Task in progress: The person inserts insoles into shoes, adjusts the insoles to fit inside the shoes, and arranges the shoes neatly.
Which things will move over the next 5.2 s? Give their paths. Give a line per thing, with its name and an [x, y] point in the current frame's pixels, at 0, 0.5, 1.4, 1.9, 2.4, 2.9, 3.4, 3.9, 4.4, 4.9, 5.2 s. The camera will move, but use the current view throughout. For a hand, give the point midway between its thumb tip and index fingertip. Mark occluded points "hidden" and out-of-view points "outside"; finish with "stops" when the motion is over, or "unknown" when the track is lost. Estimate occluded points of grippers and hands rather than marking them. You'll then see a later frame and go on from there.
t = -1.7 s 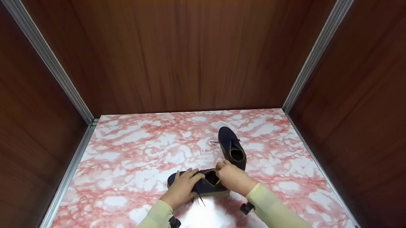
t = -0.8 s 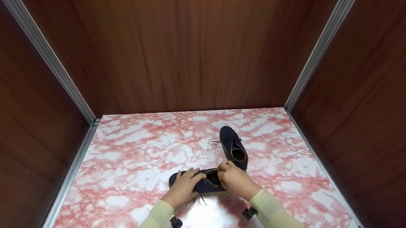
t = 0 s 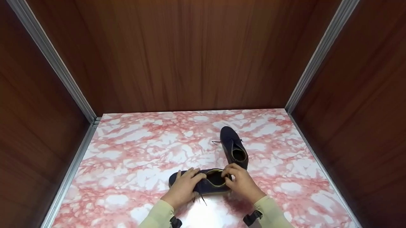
right hand: [228, 175] [227, 170] [227, 169] [228, 169] [223, 171] [223, 184] [222, 183] [219, 181] [217, 182] [222, 185] [222, 184]

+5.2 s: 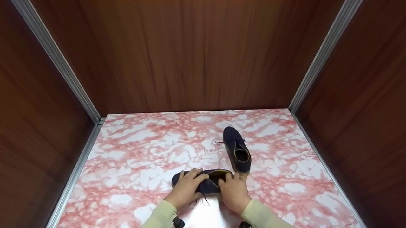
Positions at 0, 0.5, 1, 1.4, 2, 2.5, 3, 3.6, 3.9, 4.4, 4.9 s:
navy lace-up shoe: [204, 182] [204, 182] [204, 181] [204, 182] [204, 182] [204, 182] [204, 182] [204, 181] [203, 179] [198, 177] [195, 173]
left hand: [208, 182] [209, 183] [209, 183] [209, 183] [208, 183] [208, 182] [210, 180] [205, 178] [203, 175] [194, 170] [193, 167]
right hand: [225, 185] [228, 185] [227, 185] [227, 184] [219, 174] [221, 176] [221, 176] [221, 177] [222, 179] [213, 188] [204, 190]

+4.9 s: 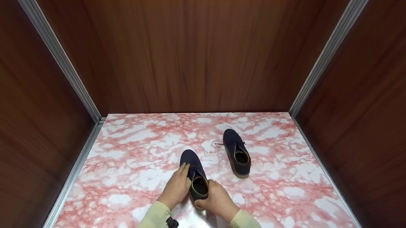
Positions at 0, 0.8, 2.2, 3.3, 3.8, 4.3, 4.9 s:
navy lace-up shoe: [237, 151] [237, 151] [235, 151] [233, 157] [228, 162] [220, 167] [215, 169]
left hand: [193, 168] [200, 175] stops
right hand: [203, 192] [198, 187] [240, 148] [237, 156] [231, 161] [224, 165] [219, 167]

